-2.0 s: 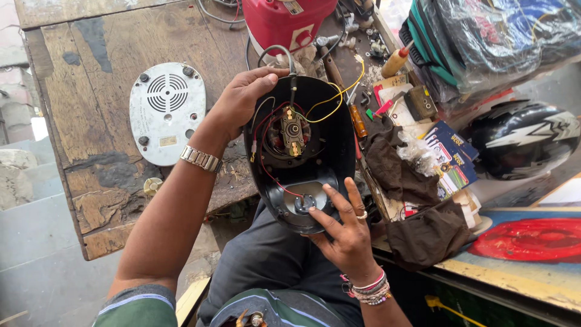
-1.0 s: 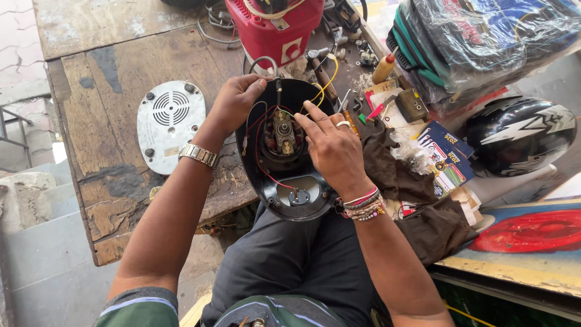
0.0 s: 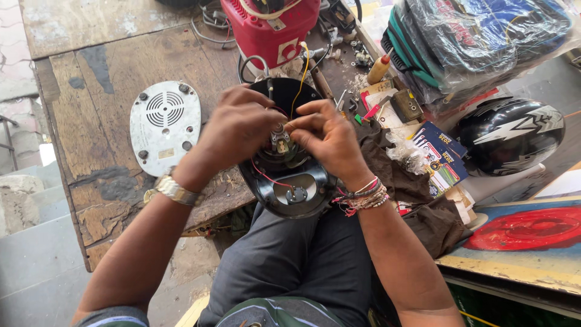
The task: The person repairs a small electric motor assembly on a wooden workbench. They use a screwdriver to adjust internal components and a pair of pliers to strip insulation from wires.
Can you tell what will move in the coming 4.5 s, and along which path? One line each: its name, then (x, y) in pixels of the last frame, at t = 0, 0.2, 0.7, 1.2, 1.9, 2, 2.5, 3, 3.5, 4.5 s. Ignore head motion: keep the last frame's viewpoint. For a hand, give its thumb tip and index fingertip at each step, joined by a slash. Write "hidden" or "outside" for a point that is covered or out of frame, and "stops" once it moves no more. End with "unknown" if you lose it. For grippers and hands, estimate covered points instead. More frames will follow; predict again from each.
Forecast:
left hand: (277, 126)/(284, 119) (241, 107)/(242, 99) (257, 126)/(271, 115) (284, 137)/(277, 133) (253, 132)/(256, 126) (257, 134)/(259, 125) (254, 135)/(253, 128) stops
right hand: (293, 134)/(299, 107) (283, 158)/(280, 136) (288, 139)/(286, 131) (291, 130)/(287, 123) (274, 132)/(273, 123) (273, 133)/(274, 124) (270, 132)/(269, 122) stops

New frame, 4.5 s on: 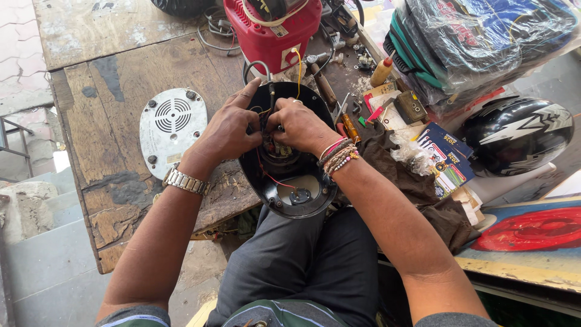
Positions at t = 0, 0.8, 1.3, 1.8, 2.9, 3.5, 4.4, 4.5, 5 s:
left hand: (258, 138)/(254, 135) (257, 134)/(257, 131) (264, 131)/(264, 127) (263, 130)/(262, 127) (263, 127)/(260, 126) (264, 136)/(263, 129) (265, 131)/(265, 128) stops

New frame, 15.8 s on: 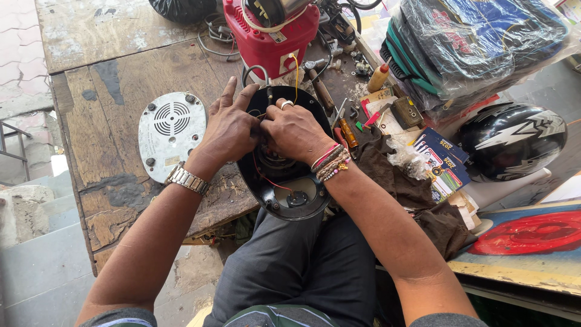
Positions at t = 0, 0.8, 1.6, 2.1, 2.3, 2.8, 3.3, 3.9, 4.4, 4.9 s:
black motor housing with wires: (285, 154) (286, 153) (294, 145) (294, 145) (294, 145) (294, 145) (294, 145) (302, 175) (298, 178) (294, 178)
left hand: (257, 139)/(259, 133) (258, 140)/(259, 135) (233, 270)/(230, 265) unknown
right hand: (268, 141)/(270, 129) (374, 137)/(375, 125) (374, 301)/(384, 277) unknown

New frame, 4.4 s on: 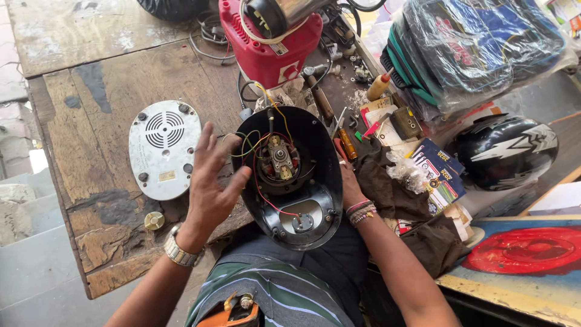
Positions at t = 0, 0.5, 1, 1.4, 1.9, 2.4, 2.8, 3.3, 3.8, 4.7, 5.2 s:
black-handled screwdriver: hidden hidden (399, 105) (297, 125) (290, 128) (273, 135) (269, 136) (267, 128) stops
left hand: (245, 171)/(232, 140) (256, 166)/(258, 151) (253, 163)/(256, 154) (248, 159)/(252, 152) (250, 159)/(253, 151) (248, 161)/(254, 153) (247, 160)/(253, 153) stops
right hand: (318, 168)/(315, 151) (328, 158)/(329, 141) (382, 114)/(472, 72) (289, 136)/(297, 79) (283, 143)/(277, 100) (280, 144)/(257, 122) (274, 145)/(248, 120) (250, 143)/(243, 84) (255, 146)/(246, 100) (268, 137)/(249, 101) (271, 137)/(248, 111)

